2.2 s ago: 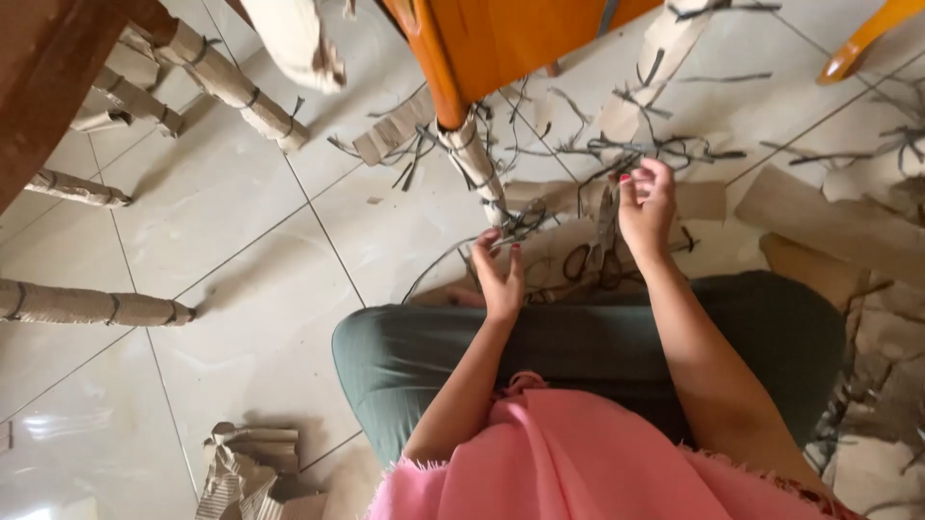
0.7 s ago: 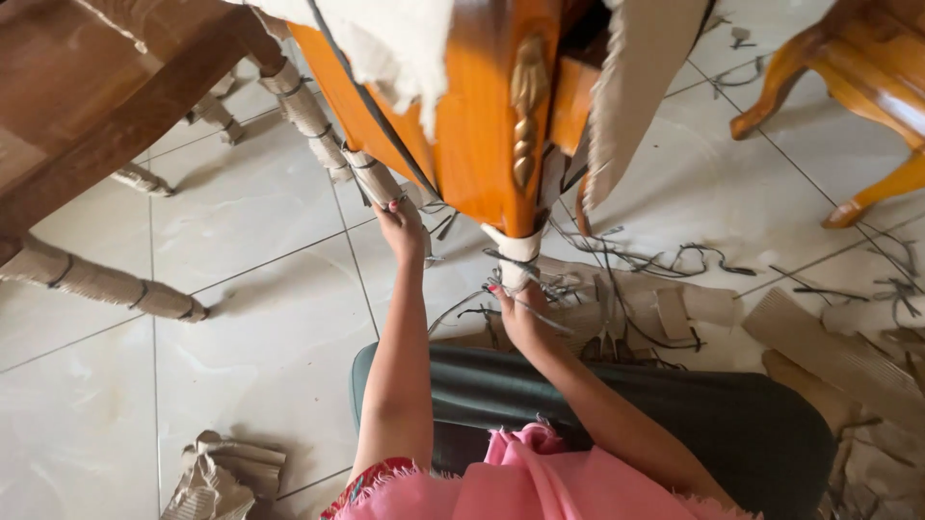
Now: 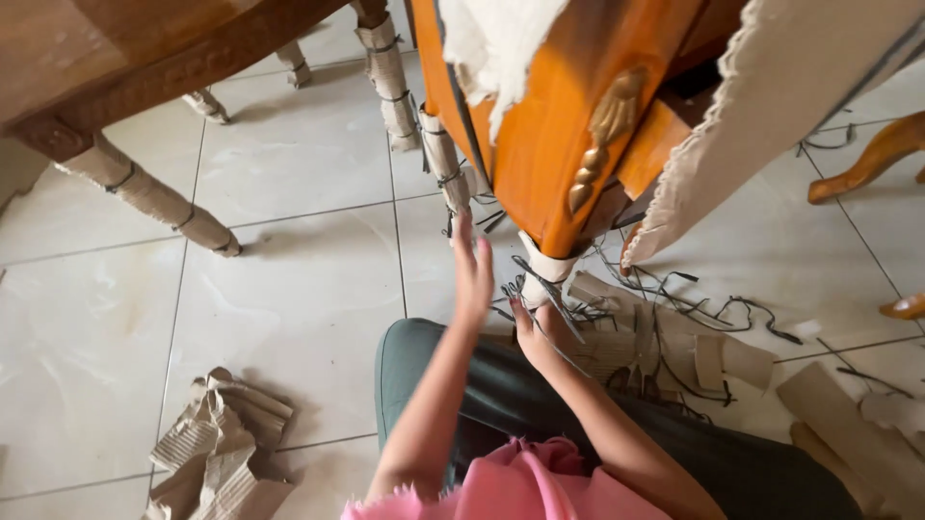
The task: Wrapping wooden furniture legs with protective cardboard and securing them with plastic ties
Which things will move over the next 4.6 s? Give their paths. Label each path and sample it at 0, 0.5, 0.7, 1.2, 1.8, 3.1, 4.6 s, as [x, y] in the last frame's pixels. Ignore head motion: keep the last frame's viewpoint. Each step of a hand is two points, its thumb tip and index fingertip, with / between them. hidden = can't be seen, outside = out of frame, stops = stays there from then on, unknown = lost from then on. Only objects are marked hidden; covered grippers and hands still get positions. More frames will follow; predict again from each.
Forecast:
orange wooden side table with drawer: [578, 108] [615, 111] [592, 106] [633, 116] [632, 134] [600, 171] [600, 171]
corrugated cardboard piece: [708, 361] [708, 361] [708, 361] [708, 361] [708, 361] [696, 357] [689, 347]
left hand: [481, 239]/[460, 210] [572, 328]/[518, 322] [568, 295]/[510, 273] [525, 273]/[500, 248] [491, 227]/[484, 226] [597, 391]/[607, 386] [692, 381]/[697, 321]
right hand: [514, 289]/[531, 295] [661, 239]/[698, 220] [670, 188]/[682, 182] [685, 238]/[702, 232] [662, 267]/[680, 258] [689, 374]/[713, 379] [620, 385]/[714, 320]

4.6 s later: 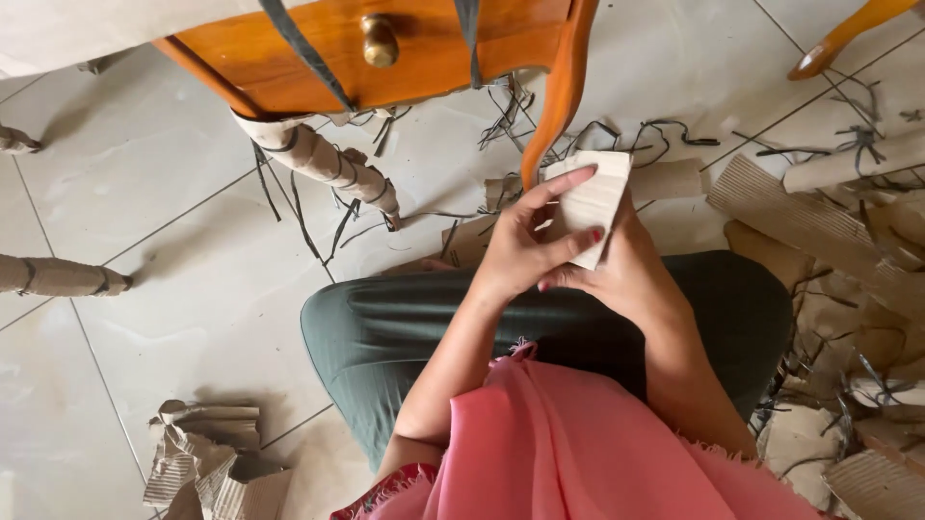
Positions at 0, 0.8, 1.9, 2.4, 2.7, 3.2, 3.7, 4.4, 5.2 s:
corrugated cardboard piece: [584, 205] [580, 139] [552, 111] [553, 126] [553, 132] stops
black plastic tie: hidden hidden hidden hidden hidden [582, 167] [584, 156] [588, 82] [520, 83]
left hand: [595, 242]/[582, 174] [545, 152]/[539, 129] [536, 105]/[528, 95] [534, 103]/[547, 125] [527, 108]/[551, 105] [522, 110]/[546, 101] [511, 98]/[535, 95] [521, 95]/[539, 78] [521, 99]/[530, 77]
right hand: [527, 275]/[600, 165] [595, 131]/[619, 120] [597, 90]/[548, 75] [592, 82]/[595, 32] [599, 199]/[597, 196] [588, 187]/[589, 177] [602, 171]/[605, 170] [575, 75]/[563, 71] [529, 87]/[542, 86]

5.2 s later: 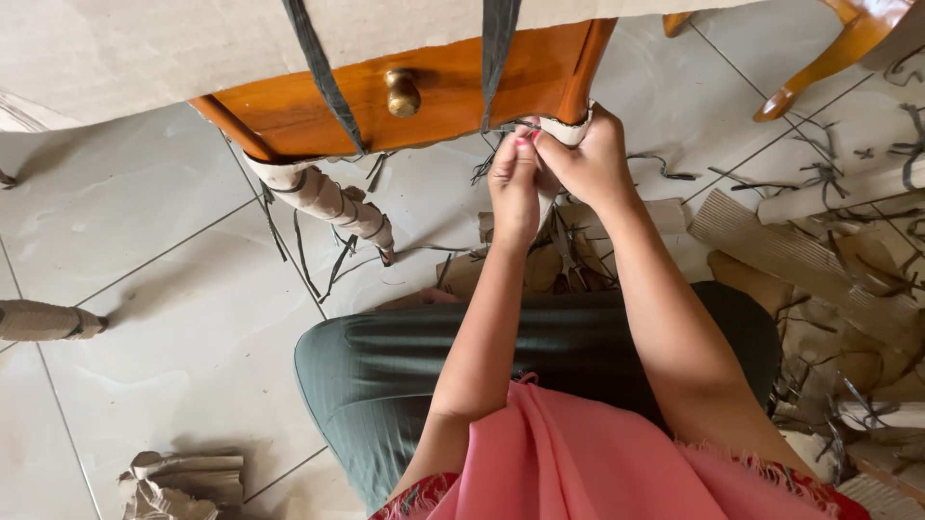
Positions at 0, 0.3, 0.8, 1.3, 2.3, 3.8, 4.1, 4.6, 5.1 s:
corrugated cardboard piece: [554, 170] [545, 183] [556, 184] [569, 189] [575, 196] [573, 188] stops
black plastic tie: [526, 127] [519, 124] [539, 149] [591, 155] [604, 163] [561, 148] [565, 151] [561, 152] [556, 156]
left hand: [525, 141]/[533, 121] [533, 127]/[535, 127] [549, 168]/[556, 173] [593, 148]/[601, 156] [595, 158]/[601, 161] [560, 154]/[553, 137] [565, 159]/[557, 164] [550, 153]/[557, 148] [522, 183]/[535, 180]
right hand: [536, 131]/[548, 131] [535, 128]/[548, 132] [541, 133]/[560, 139] [581, 157]/[581, 145] [658, 141]/[631, 127] [587, 133]/[569, 143] [586, 143]/[573, 152] [576, 145]/[571, 151] [570, 146]/[565, 149]

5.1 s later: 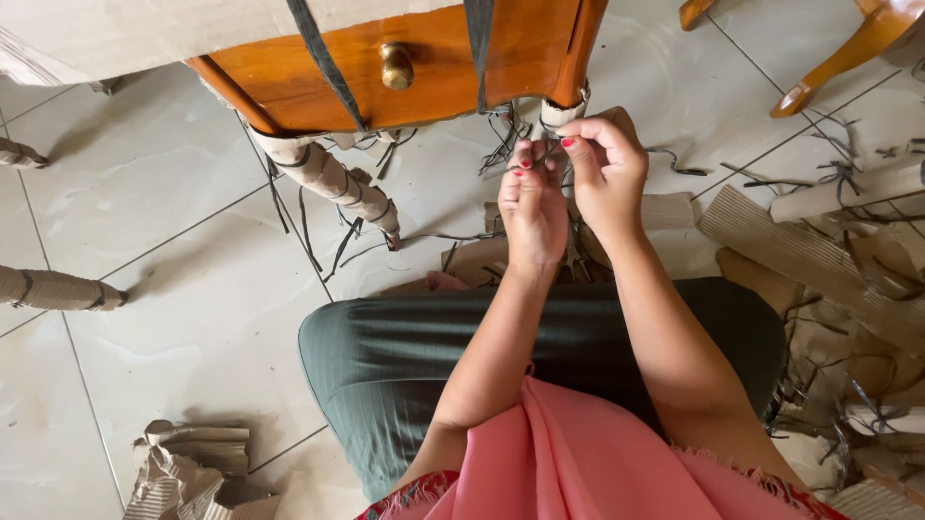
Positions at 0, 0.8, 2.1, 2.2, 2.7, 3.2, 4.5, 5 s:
black plastic tie: [552, 140] [554, 133] [579, 130] [578, 125] [560, 134] [560, 136] [553, 149] [565, 141]
left hand: [519, 167]/[532, 164] [500, 141]/[503, 145] [578, 135]/[570, 128] [582, 135]/[582, 133] [561, 129]/[569, 129] [545, 121]/[555, 126] [544, 170]/[526, 170] [557, 149]/[522, 132]
right hand: [565, 130]/[561, 133] [610, 121]/[622, 101] [590, 126]/[591, 136] [584, 122]/[580, 133] [578, 127]/[565, 127] [576, 137]/[574, 136] [552, 134]/[557, 143] [571, 136]/[569, 143]

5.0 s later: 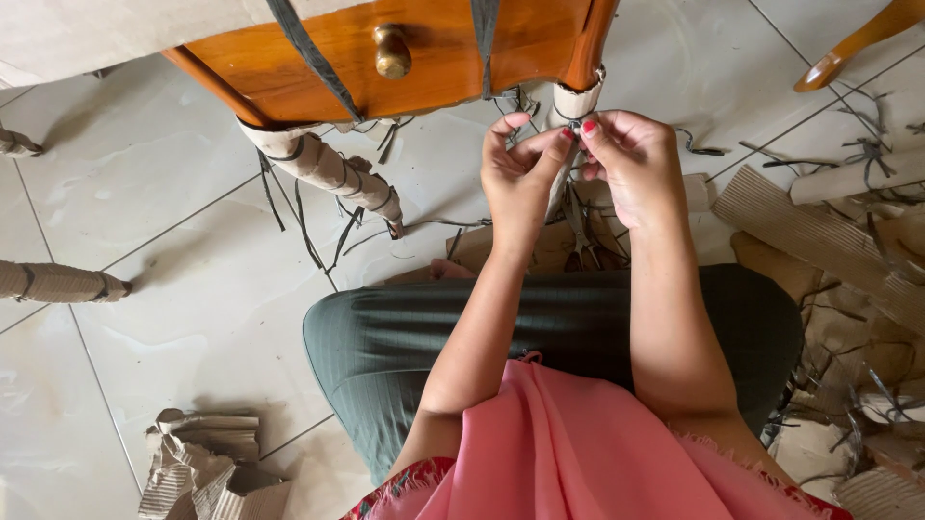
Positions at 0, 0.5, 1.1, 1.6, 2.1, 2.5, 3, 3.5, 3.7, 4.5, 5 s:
black plastic tie: [575, 126] [574, 127] [555, 115] [564, 121] stops
black plastic tie: hidden hidden hidden hidden [625, 251] [595, 245] [583, 226] [579, 215] [585, 206] [580, 209] [558, 165]
left hand: [567, 136]/[528, 117] [578, 135]/[566, 129] [529, 113]/[531, 117] [510, 154]/[513, 143] [559, 286]/[557, 285] [559, 283]/[558, 283] [555, 282]/[556, 280] [583, 228]/[589, 218] [572, 213]/[587, 215] [556, 209]/[572, 203] [542, 153]/[536, 133]
right hand: [581, 121]/[579, 128] [582, 122]/[575, 128] [582, 121]/[578, 119] [628, 165]/[623, 152] [573, 269]/[573, 265] [599, 255]/[598, 257] [579, 239]/[585, 236] [579, 261]/[581, 257] [591, 270]/[591, 267] [631, 215]/[635, 208] [564, 173]/[576, 146]

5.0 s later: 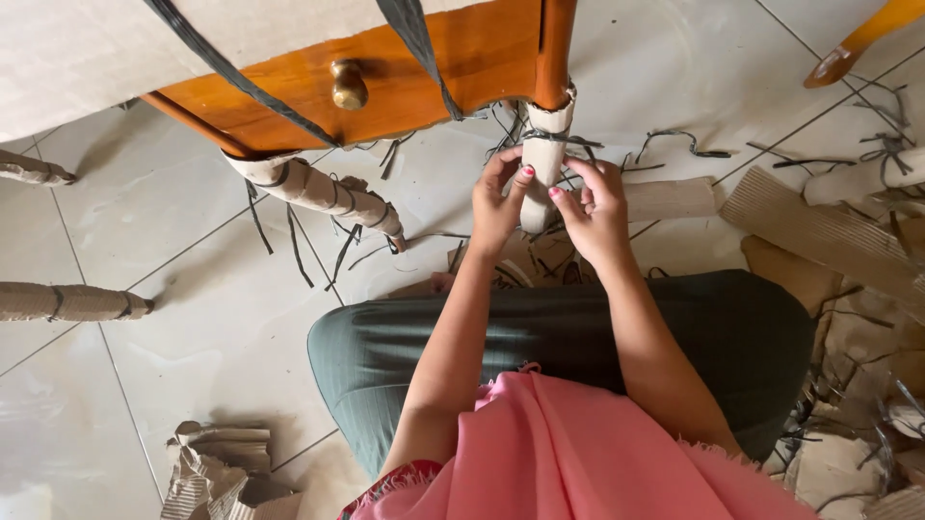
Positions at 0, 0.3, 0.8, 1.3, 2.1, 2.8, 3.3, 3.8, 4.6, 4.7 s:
black plastic tie: [546, 179] [542, 176] [536, 171] [534, 170] [532, 161] [539, 181] [547, 190] [557, 189] [543, 204] [542, 205]
left hand: [533, 167]/[527, 147] [518, 163]/[515, 165] [522, 147]/[522, 150] [523, 141]/[531, 134] [532, 148]/[530, 138] [534, 187]/[524, 164] [555, 208]/[548, 206] [544, 205]/[566, 185] [546, 180]/[554, 196] [546, 181]/[554, 199]
right hand: [557, 186]/[567, 158] [557, 175]/[559, 153] [540, 168]/[546, 160] [547, 164]/[556, 152] [542, 165]/[552, 150] [549, 169]/[553, 169] [554, 170]/[546, 176] [559, 192]/[551, 201] [570, 184]/[553, 176] [568, 182]/[555, 175]

